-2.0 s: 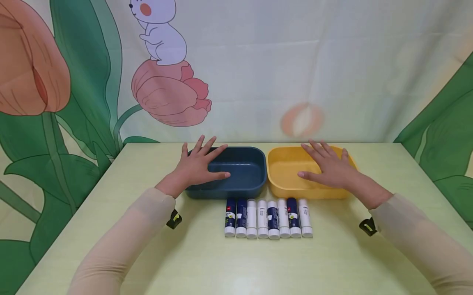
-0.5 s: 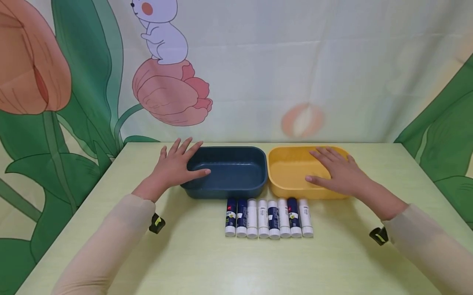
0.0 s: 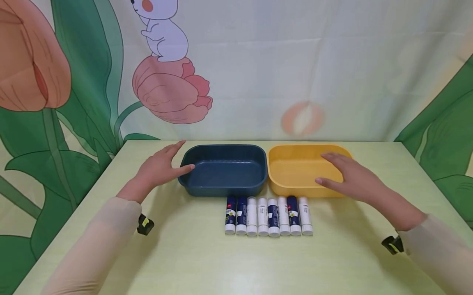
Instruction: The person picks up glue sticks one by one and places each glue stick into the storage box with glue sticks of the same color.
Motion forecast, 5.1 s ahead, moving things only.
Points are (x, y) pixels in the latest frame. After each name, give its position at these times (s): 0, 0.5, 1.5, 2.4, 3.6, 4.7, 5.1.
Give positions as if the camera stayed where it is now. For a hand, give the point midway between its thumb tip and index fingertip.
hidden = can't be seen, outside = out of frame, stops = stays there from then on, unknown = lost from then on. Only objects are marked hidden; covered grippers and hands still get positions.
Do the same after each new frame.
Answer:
white glue stick: (305, 216) (305, 216) (305, 216) (305, 216) (310, 215) (315, 187) (317, 162)
left hand: (189, 153) (180, 153) (184, 161) stops
right hand: (305, 167) (313, 177) (301, 195) (294, 199) (292, 202) (298, 175) (299, 154)

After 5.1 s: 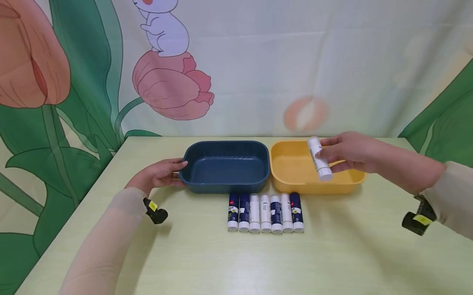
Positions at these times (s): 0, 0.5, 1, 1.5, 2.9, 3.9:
white glue stick: (320, 159) (319, 129) (309, 116) (290, 122) (279, 166) (278, 168)
right hand: (302, 151) (302, 125) (291, 115) (275, 121) (266, 165) (270, 158)

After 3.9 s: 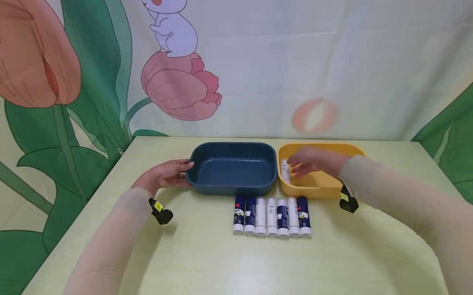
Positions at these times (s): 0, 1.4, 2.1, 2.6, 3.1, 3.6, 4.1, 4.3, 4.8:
dark blue glue stick: (304, 217) (304, 217) (304, 217) (305, 217) (306, 217) (311, 218) (318, 207) (315, 187) (301, 138)
right hand: (277, 161) (299, 194) (295, 201) (292, 202) (291, 203) (296, 203) (304, 191) (302, 173) (287, 132)

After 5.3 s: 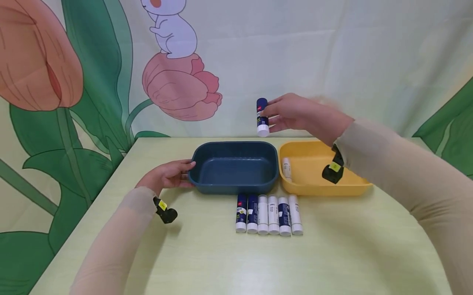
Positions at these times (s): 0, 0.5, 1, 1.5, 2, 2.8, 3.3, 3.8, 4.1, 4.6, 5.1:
dark blue glue stick: (262, 117) (244, 140) (244, 159) (247, 172) (247, 172) (251, 170) stops
right hand: (254, 115) (237, 137) (235, 155) (237, 166) (237, 167) (275, 135) (304, 169) (294, 196) (287, 200) stops

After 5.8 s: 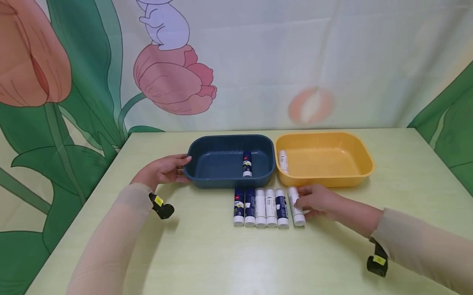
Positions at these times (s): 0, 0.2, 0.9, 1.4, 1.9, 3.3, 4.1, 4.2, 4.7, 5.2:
white glue stick: (296, 206) (299, 207) (310, 188) (312, 160) (312, 133) (292, 131) (294, 155) (294, 156) (293, 160) (292, 161)
right hand: (284, 194) (286, 194) (294, 175) (296, 150) (296, 126) (278, 130) (281, 154) stops

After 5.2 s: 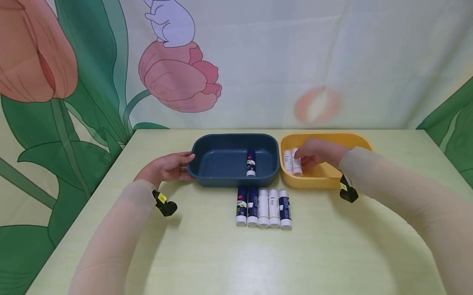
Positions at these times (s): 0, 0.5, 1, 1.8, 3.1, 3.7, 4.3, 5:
right hand: (283, 157) (284, 154) (288, 143) (297, 141) (283, 197) (277, 196) (275, 194) (272, 196)

